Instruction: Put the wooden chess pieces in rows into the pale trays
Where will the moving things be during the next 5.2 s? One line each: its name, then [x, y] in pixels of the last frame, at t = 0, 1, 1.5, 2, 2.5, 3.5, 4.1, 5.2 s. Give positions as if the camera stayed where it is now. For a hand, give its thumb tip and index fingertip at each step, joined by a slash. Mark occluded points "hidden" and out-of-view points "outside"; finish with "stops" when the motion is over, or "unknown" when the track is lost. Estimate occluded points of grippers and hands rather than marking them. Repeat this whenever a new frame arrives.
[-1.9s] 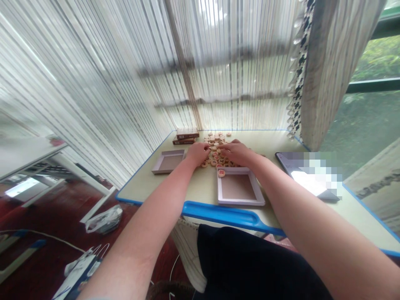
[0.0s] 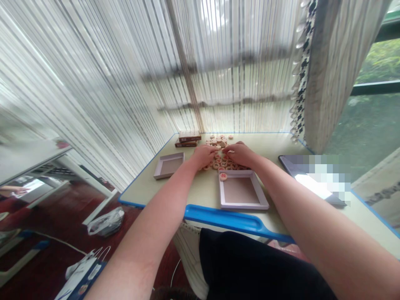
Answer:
left hand: [213, 152]/[219, 151] [208, 150]/[211, 150] [212, 150]/[214, 150] [214, 151]/[213, 155] [213, 151]/[210, 152] [215, 151]/[218, 153] [214, 151]/[216, 152] [211, 149]/[213, 150]
right hand: [228, 152]/[224, 151] [232, 153]/[227, 150] [233, 152]/[228, 148] [234, 151]/[229, 150] [239, 147]/[235, 141] [239, 149]/[240, 149] [243, 148]/[239, 145] [246, 148]/[239, 146]

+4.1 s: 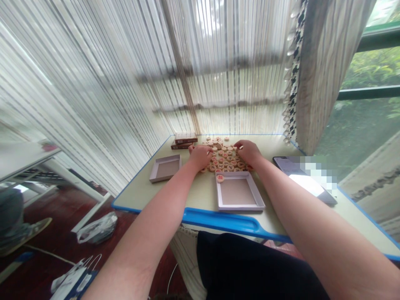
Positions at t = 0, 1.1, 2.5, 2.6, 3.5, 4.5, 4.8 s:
right hand: [239, 150]/[235, 146] [241, 149]/[235, 148] [240, 149]/[232, 146] [246, 147]/[239, 142] [231, 150]/[229, 145] stops

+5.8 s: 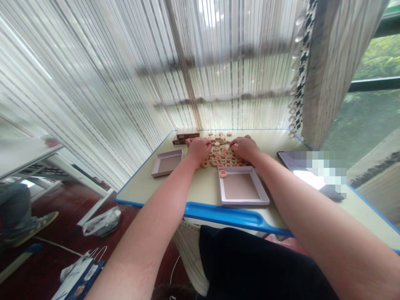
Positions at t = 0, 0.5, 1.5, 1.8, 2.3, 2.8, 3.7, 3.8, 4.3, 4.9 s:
right hand: [232, 146]/[230, 147] [231, 147]/[228, 144] [248, 142]/[245, 134] [239, 141]/[237, 138] [230, 143]/[230, 142] [230, 143]/[227, 142] [224, 145]/[225, 144] [224, 143]/[224, 141] [228, 142]/[225, 141] [228, 143]/[224, 142]

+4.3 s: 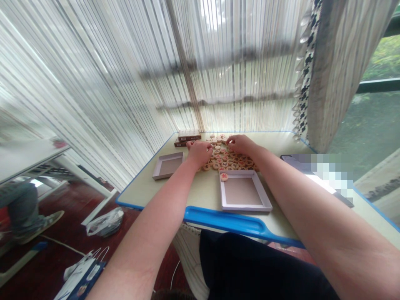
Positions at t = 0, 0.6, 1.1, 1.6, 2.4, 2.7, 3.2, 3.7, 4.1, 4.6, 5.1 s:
round wooden chess piece with red character: hidden hidden [230, 144] [230, 144] [234, 169] [235, 186] [231, 189] [227, 188] stops
left hand: [211, 148]/[212, 150] [212, 148]/[212, 150] [211, 149]/[212, 150] [212, 148]/[211, 151] [210, 151]/[211, 150] [214, 155]/[213, 157] [217, 157]/[213, 159] [215, 156]/[212, 158] [215, 157]/[212, 157] [214, 157]/[212, 158] [213, 160]/[214, 159]
right hand: [230, 145]/[226, 144] [230, 146]/[226, 145] [231, 148]/[228, 147] [229, 149]/[229, 147] [233, 172]/[232, 170] [235, 189]/[234, 187] [233, 191]/[232, 187] [228, 189]/[226, 185] [227, 188]/[225, 185] [229, 178]/[227, 174] [256, 157]/[252, 151]

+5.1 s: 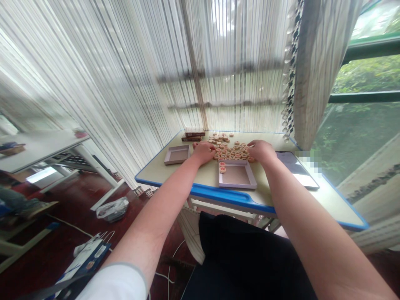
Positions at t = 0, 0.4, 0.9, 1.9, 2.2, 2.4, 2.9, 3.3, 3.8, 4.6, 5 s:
left hand: [215, 151]/[215, 151] [215, 151]/[215, 152] [215, 151]/[216, 152] [215, 151]/[216, 152] [217, 150]/[216, 150] [222, 152]/[218, 150] [218, 150]/[216, 150] [199, 145]/[206, 138] [197, 144]/[203, 139] [218, 141]/[218, 141] [214, 140]/[214, 139]
right hand: [250, 150]/[248, 146] [256, 150]/[256, 143] [251, 152]/[251, 145] [257, 149]/[255, 142] [261, 146]/[258, 141] [255, 151]/[252, 147] [240, 157]/[238, 157] [238, 162]/[234, 161] [238, 162]/[236, 162] [245, 140]/[244, 140] [245, 140]/[244, 139]

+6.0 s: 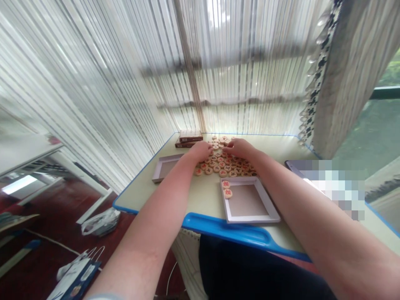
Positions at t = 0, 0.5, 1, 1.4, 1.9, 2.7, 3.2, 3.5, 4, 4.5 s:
left hand: [213, 150]/[211, 152] [208, 149]/[212, 148] [209, 150]/[210, 147] [208, 145]/[208, 146] [204, 150]/[207, 147] stops
right hand: [224, 149]/[227, 151] [226, 149]/[226, 148] [229, 145]/[227, 145] [228, 144]/[225, 142] [229, 145]/[227, 146] [216, 154]/[216, 152] [219, 152]/[217, 151] [216, 155]/[217, 153] stops

